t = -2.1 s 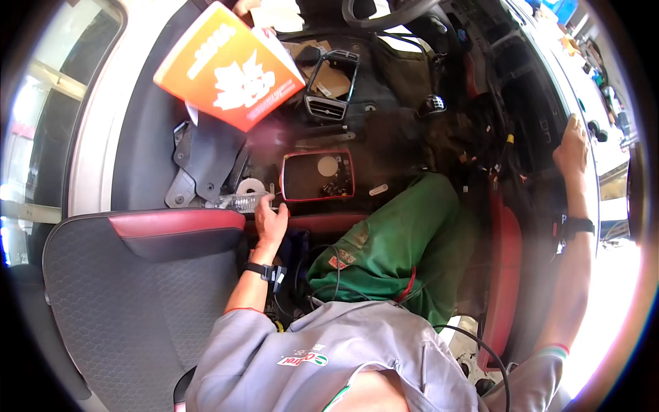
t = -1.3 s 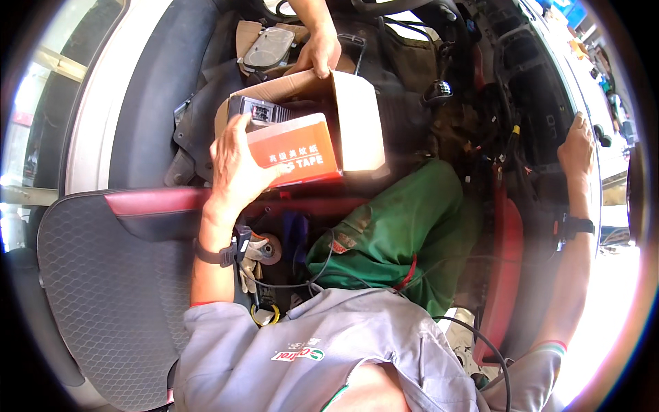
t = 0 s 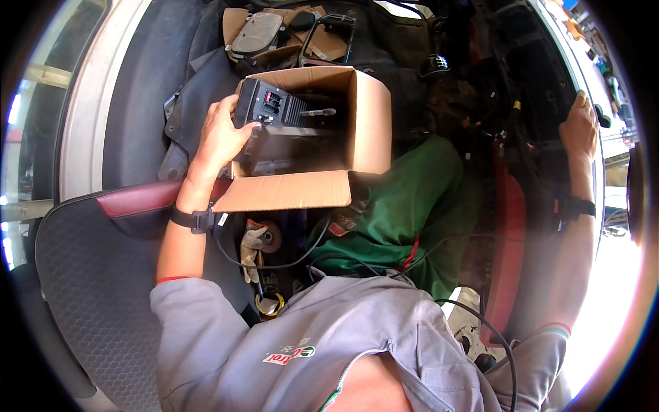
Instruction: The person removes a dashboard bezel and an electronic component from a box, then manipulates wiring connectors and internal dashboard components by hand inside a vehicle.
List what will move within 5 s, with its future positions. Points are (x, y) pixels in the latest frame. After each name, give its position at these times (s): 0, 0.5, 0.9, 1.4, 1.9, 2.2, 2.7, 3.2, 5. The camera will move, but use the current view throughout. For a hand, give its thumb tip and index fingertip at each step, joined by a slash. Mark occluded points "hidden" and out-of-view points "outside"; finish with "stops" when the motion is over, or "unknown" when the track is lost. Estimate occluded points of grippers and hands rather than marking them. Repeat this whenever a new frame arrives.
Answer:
black rectangular dashboard bezel: (297, 144) (297, 144) (298, 145) (280, 105) (348, 117) (402, 135) (430, 175) (455, 170) (536, 105)
left hand: (253, 125)/(236, 99) (255, 124)/(243, 105) (270, 142)/(261, 127) (192, 86)/(194, 71) (240, 82)/(248, 60) (301, 81)/(309, 61) (329, 106)/(374, 88) (398, 93)/(424, 86) (522, 86)/(516, 100)
right hand: (580, 117)/(582, 92) (578, 115)/(582, 92) (578, 114)/(580, 91) (574, 115)/(579, 91) (541, 129)/(543, 107) (500, 182)/(483, 167) (498, 222)/(488, 213) (496, 216)/(490, 212) (554, 157)/(550, 163)

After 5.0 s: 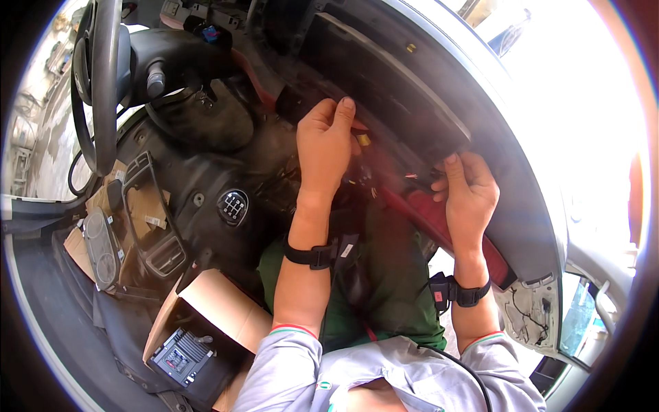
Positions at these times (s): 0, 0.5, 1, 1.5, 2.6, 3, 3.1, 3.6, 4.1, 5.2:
black rectangular dashboard bezel: (383, 93) (375, 96) (386, 94) (386, 98) (295, 159) (294, 162) (300, 161) (325, 155) (346, 151) (371, 104)
left hand: (349, 95)/(355, 121) (357, 98)/(363, 121) (356, 96)/(363, 115) (357, 97)/(359, 122) (242, 112)/(276, 110) (244, 112)/(278, 109) (247, 109)/(283, 107) (281, 94)/(323, 90) (346, 98)/(376, 100) (286, 98)/(306, 78)
right hand: (452, 151)/(449, 153) (456, 157)/(452, 160) (455, 152)/(454, 153) (457, 155)/(457, 154) (437, 171)/(465, 150) (433, 160)/(464, 148) (431, 157)/(460, 147) (442, 181)/(443, 166) (461, 198)/(451, 195) (460, 155)/(461, 158)

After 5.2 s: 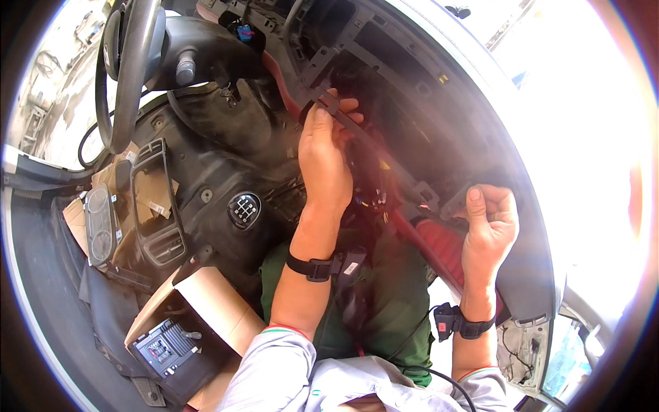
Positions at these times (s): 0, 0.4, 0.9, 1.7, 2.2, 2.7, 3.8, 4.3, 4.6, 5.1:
black rectangular dashboard bezel: (396, 129) (396, 128) (382, 130) (408, 106) (409, 106) (407, 112) (419, 125) (414, 116) (416, 119) (422, 126)
left hand: (315, 110)/(337, 94) (326, 105)/(343, 90) (316, 103)/(329, 77) (381, 110)/(375, 100) (387, 111)/(389, 107) (382, 104)/(381, 103) (382, 102)/(380, 105) (364, 105)/(353, 98) (368, 107)/(354, 98) (371, 106)/(366, 105)
right hand: (474, 189)/(475, 193) (476, 189)/(477, 192) (465, 208)/(471, 187) (481, 175)/(466, 187) (479, 175)/(472, 194) (411, 266)/(417, 267) (458, 170)/(472, 172) (458, 162)/(470, 180) stops

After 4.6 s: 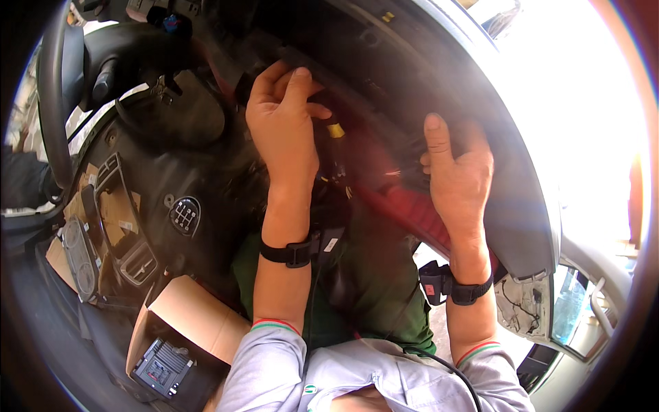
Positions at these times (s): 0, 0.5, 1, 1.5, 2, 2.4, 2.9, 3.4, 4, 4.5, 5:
orange printed cardboard box: (187, 340) (187, 340) (187, 340) (187, 340) (187, 340) (197, 350) stops
black rectangular dashboard bezel: (366, 72) (375, 79) (361, 65) (350, 45) (343, 46) (355, 50) (358, 61) stops
left hand: (304, 69)/(291, 63) (309, 67)/(304, 68) (319, 80)/(310, 79) (377, 367)/(358, 355) (169, 409)/(148, 401) (198, 408)/(166, 396) (195, 407)/(166, 396) (199, 407)/(168, 397) (202, 405)/(168, 398) stops
right hand: (429, 116)/(441, 139) (431, 113)/(445, 135) (427, 98)/(443, 116) (410, 77)/(429, 88) (401, 75)/(423, 79) (405, 92)/(433, 96) (403, 103)/(435, 104) stops

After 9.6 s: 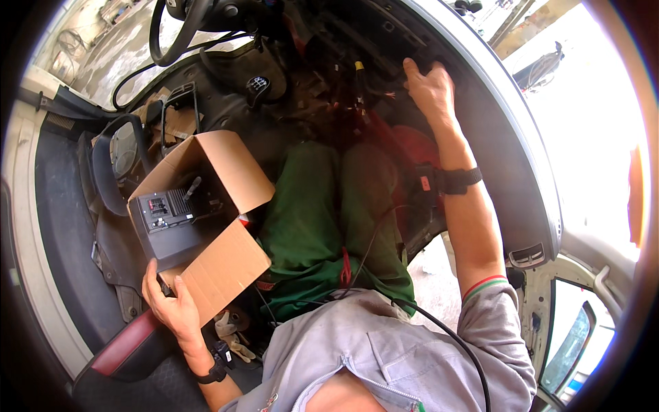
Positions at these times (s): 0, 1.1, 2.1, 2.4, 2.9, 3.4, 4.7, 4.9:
orange printed cardboard box: (202, 219) (201, 217) (200, 217) (199, 216) (190, 202) stops
black rectangular dashboard bezel: (381, 33) (384, 33) (380, 29) (378, 30) (375, 31) (373, 32) stops
wiring harness with yellow tape: (359, 81) (359, 81) (359, 81) (359, 81) (359, 81) (356, 79) (347, 76) (346, 76)
left hand: (174, 281)/(152, 261) (220, 280)/(198, 255) (244, 278)/(224, 256) (257, 251)/(233, 216) (377, 138)/(359, 123) (371, 84)/(362, 93) (359, 75)/(348, 67) (347, 85)/(329, 73)
right hand: (405, 61)/(423, 73) (408, 63)/(418, 76) (401, 65)/(421, 77) (400, 62)/(424, 72) (396, 66)/(422, 75) (398, 69)/(423, 78) stops

